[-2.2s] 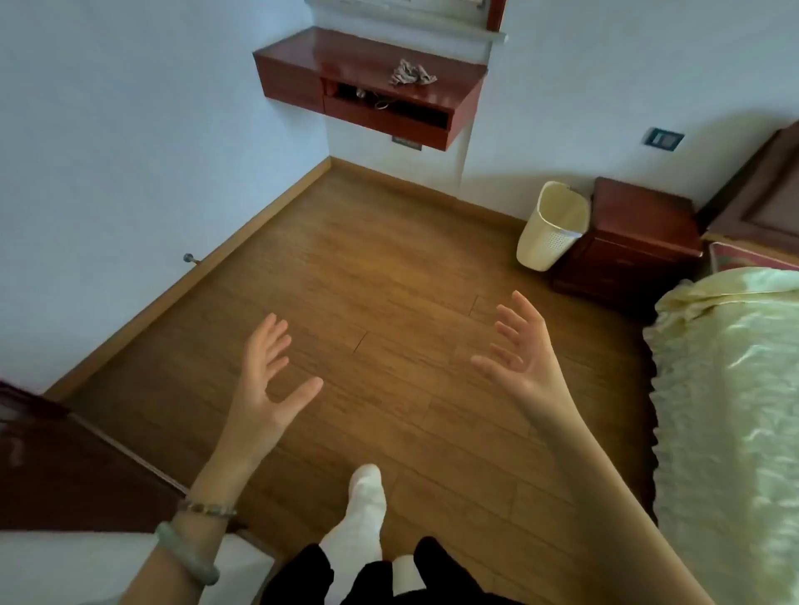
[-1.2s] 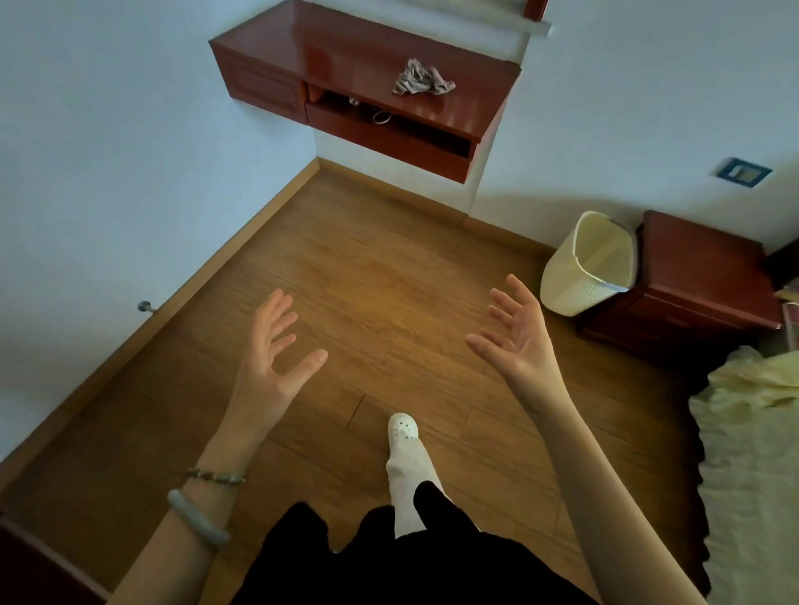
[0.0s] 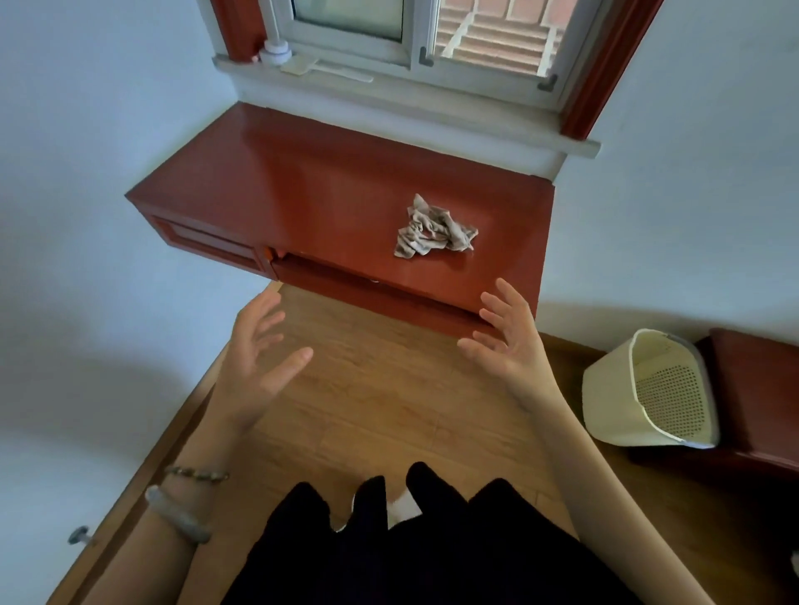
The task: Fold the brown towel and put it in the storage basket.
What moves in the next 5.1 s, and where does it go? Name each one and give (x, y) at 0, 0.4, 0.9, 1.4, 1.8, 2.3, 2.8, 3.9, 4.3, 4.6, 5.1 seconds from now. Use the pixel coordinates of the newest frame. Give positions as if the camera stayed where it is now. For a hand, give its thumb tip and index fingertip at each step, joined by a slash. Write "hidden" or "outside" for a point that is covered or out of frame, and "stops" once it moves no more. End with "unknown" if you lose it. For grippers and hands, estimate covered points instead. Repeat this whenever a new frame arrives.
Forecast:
brown patterned towel: (432, 230) (432, 230) (432, 230) (432, 230) (434, 235) (435, 222) (438, 200) (449, 92) outside outside outside
left hand: (311, 346)/(280, 287) (338, 255)/(321, 211) (375, 197)/(363, 160) (393, 202)/(400, 180) (422, 199)/(431, 196) (431, 202)/(459, 211) (424, 198)/(428, 195) (388, 15)/(402, 5) outside outside outside
right hand: (455, 337)/(493, 278) (440, 251)/(474, 212) (456, 206)/(482, 175) (477, 230)/(473, 220) (460, 241)/(466, 243) (473, 217)/(465, 206) (479, 177)/(470, 153) (540, 32)/(534, 14) outside outside outside

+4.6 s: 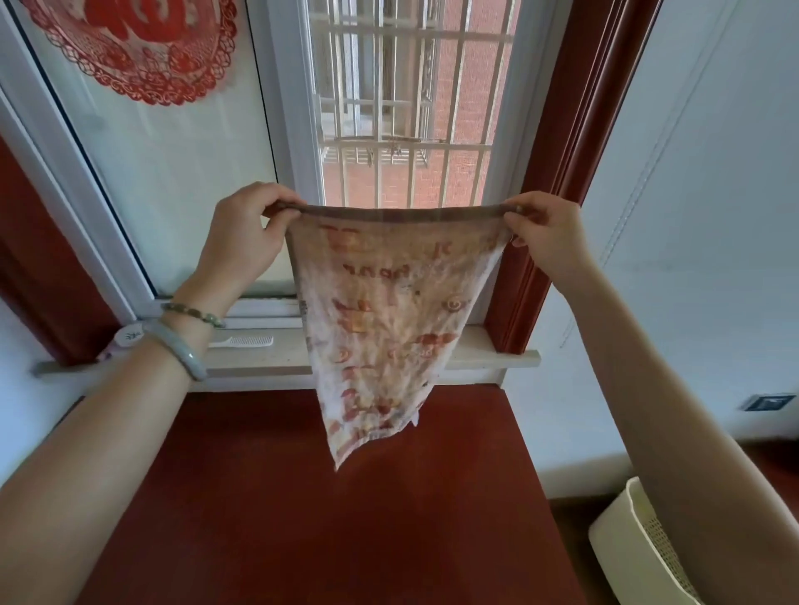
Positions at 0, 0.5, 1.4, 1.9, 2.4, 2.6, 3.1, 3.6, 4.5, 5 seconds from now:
brown patterned towel: (385, 318) (390, 317) (389, 514) (394, 504) (390, 496) (391, 496) (391, 492) (390, 536) (387, 516) (386, 515)
left hand: (289, 210)/(302, 206) (280, 221)/(296, 214) (314, 470)/(324, 463) (331, 435)/(331, 430) (334, 576)/(335, 550) (327, 586)/(331, 556) (308, 559)/(320, 556) outside (315, 481)/(311, 474) (375, 545)/(371, 500)
right hand: (509, 217)/(499, 207) (510, 228)/(497, 215) (455, 468)/(452, 465) (447, 431)/(450, 428) (449, 564)/(452, 541) (465, 592)/(461, 555) (484, 565)/(471, 554) (489, 583)/(475, 580) (456, 482)/(454, 468) (396, 540)/(395, 485)

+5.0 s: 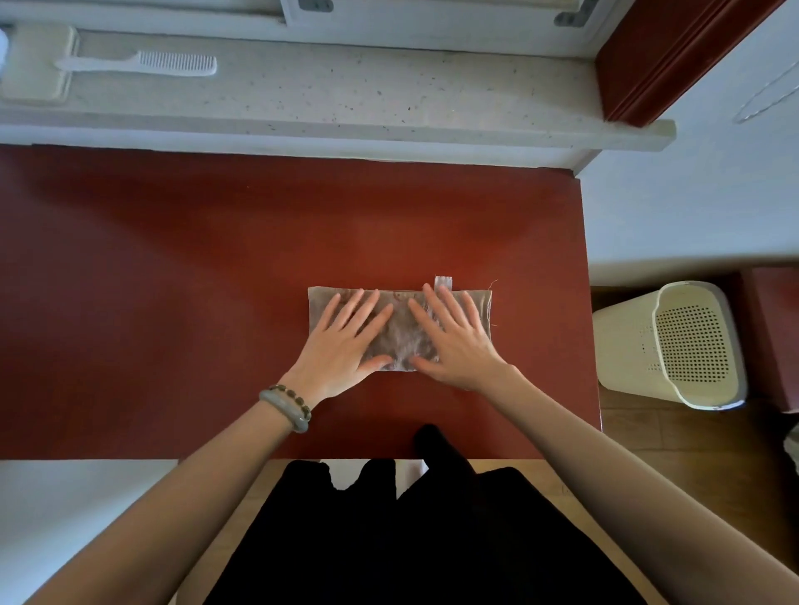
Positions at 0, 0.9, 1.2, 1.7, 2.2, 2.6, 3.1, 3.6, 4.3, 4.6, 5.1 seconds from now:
brown patterned towel: (399, 329) (398, 330) (398, 329) (400, 328) (399, 328) (399, 328) (377, 333) (377, 337) (398, 333) (406, 338) (406, 338)
left hand: (385, 359)/(383, 310) (328, 324)/(300, 303) (329, 329)/(332, 324) (328, 328)/(321, 320) (340, 322)/(322, 309) (326, 330)/(328, 296) (298, 350)/(309, 300) (331, 358)/(336, 300) (450, 358)/(449, 300) (392, 347)/(378, 301) (382, 364)/(373, 314)
right hand: (410, 356)/(413, 298) (398, 359)/(402, 290) (398, 359)/(403, 290) (398, 359)/(402, 289) (398, 359)/(403, 289) (399, 359)/(402, 290) (378, 364)/(379, 294) (407, 361)/(411, 296) (438, 371)/(448, 304) (443, 347)/(441, 297) (423, 367)/(430, 318)

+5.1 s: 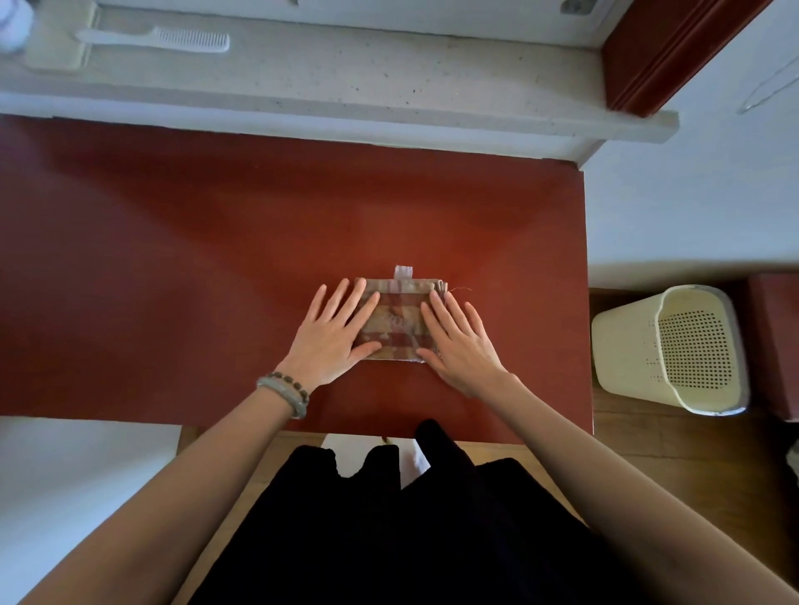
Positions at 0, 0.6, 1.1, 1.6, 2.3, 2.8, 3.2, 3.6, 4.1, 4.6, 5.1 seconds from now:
brown patterned towel: (401, 321) (401, 320) (401, 326) (545, 382) outside outside outside (783, 362) (664, 346) (622, 346) (620, 349)
left hand: (378, 342)/(371, 294) (368, 313)/(362, 305) (365, 317)/(373, 306) (509, 361)/(525, 346) (797, 489)/outside outside outside (764, 358)/(771, 347) (652, 346)/(653, 336) (611, 340)/(607, 342) (655, 338)/(648, 330)
right hand: (418, 347)/(427, 301) (419, 319)/(425, 320) (431, 324)/(444, 307) (587, 399)/(623, 373) outside outside outside outside (675, 352)/(673, 341) (635, 351)/(630, 343) (670, 346)/(666, 333)

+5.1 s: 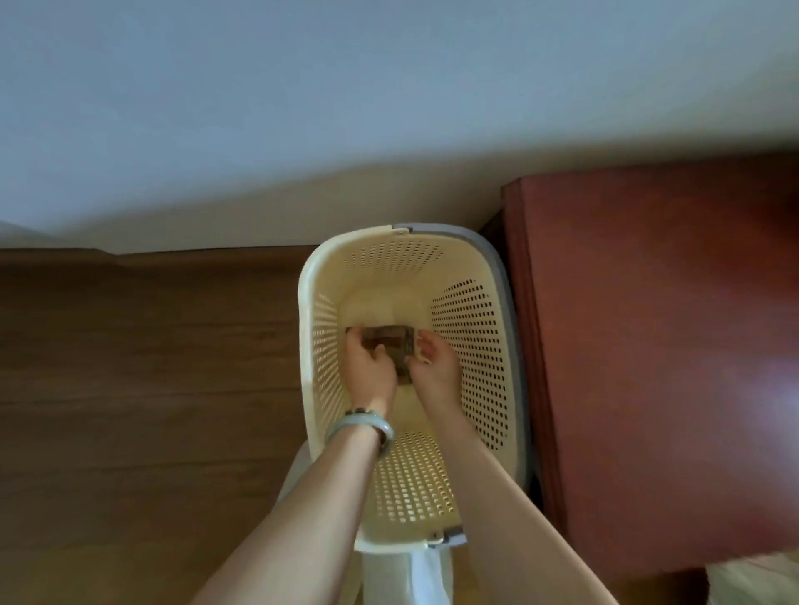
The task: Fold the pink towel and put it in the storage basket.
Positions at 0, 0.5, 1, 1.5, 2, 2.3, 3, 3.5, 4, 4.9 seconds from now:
left hand: (376, 349)/(371, 331) outside/(455, 302) unknown
right hand: (411, 362)/(414, 332) outside/(676, 375) unknown

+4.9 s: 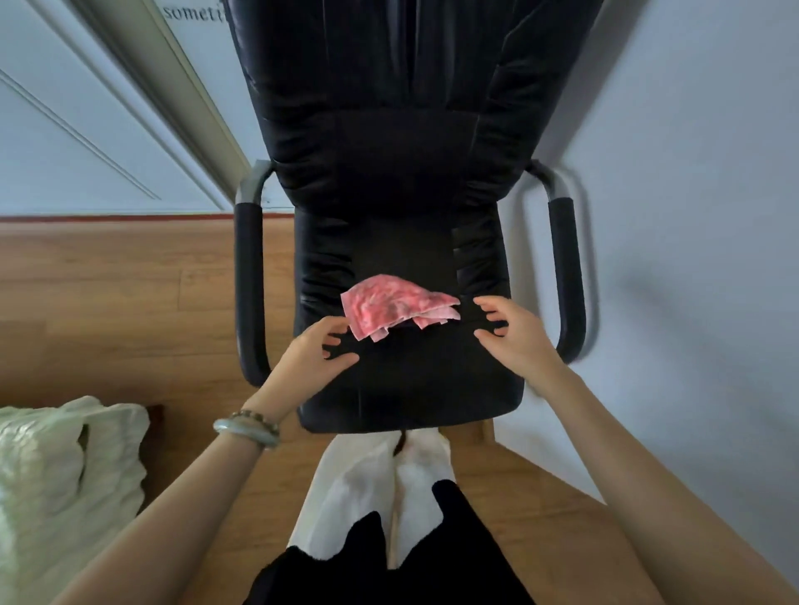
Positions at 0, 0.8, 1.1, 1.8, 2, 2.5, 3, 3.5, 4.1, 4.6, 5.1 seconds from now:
pink floral towel: (395, 306) (392, 304) (398, 301) (407, 192) (403, 226) (414, 325) (411, 313) (408, 313) (407, 311) (383, 317) (375, 316)
left hand: (355, 359)/(351, 322) (358, 349)/(356, 335) (342, 309)/(340, 310) (311, 190)/(312, 188) (327, 257)/(328, 258) (354, 373)/(359, 370) (350, 294)/(353, 292) (423, 334)/(428, 329) (458, 323)/(457, 308) (370, 337)/(370, 334) (354, 328)/(340, 325)
right hand: (475, 330)/(473, 298) (452, 310)/(445, 297) (457, 291)/(453, 287) (504, 168)/(494, 160) (485, 235)/(476, 228) (482, 362)/(476, 362) (462, 285)/(461, 282) (459, 281)/(455, 276) (453, 283)/(449, 276) (371, 293)/(371, 280) (382, 291)/(379, 280)

